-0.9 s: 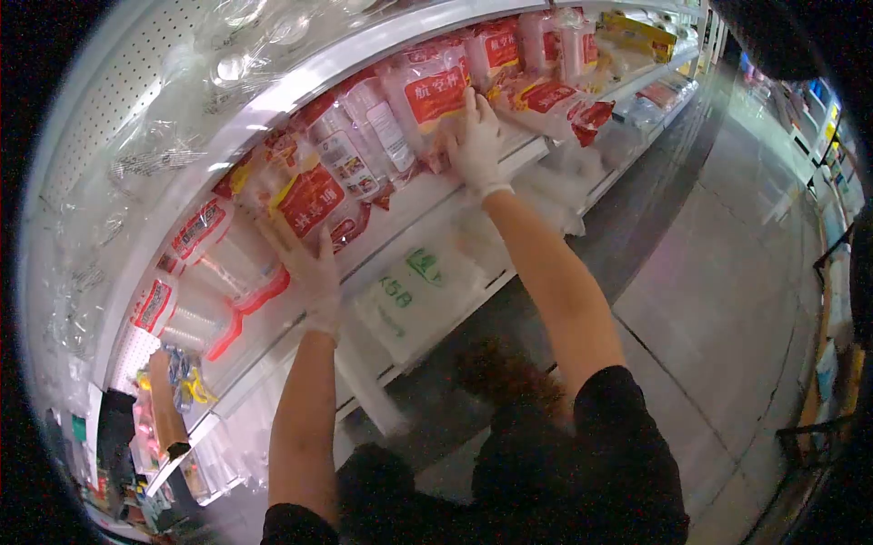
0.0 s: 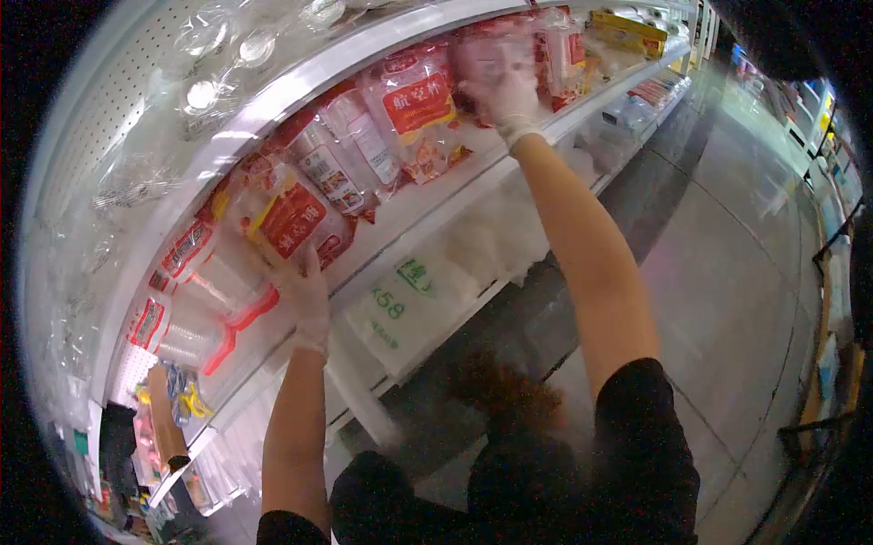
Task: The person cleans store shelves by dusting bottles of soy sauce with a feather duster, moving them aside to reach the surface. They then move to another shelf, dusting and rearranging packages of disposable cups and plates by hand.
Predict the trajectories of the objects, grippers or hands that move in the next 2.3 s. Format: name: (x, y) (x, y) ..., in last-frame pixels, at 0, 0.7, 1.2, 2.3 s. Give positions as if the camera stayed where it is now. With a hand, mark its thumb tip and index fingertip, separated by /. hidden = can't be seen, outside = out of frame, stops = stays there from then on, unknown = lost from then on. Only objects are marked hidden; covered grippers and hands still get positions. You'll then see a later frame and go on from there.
red-labeled pack of clear plastic cups: (494, 65) (484, 70) (462, 92) (420, 182)
left hand: (310, 240)/(254, 228) (304, 250)/(263, 243) (302, 245)/(260, 236) (287, 343)/(256, 313)
right hand: (464, 85)/(500, 49) (464, 61)/(522, 20) (466, 80)/(486, 45) (583, 411)/(589, 401)

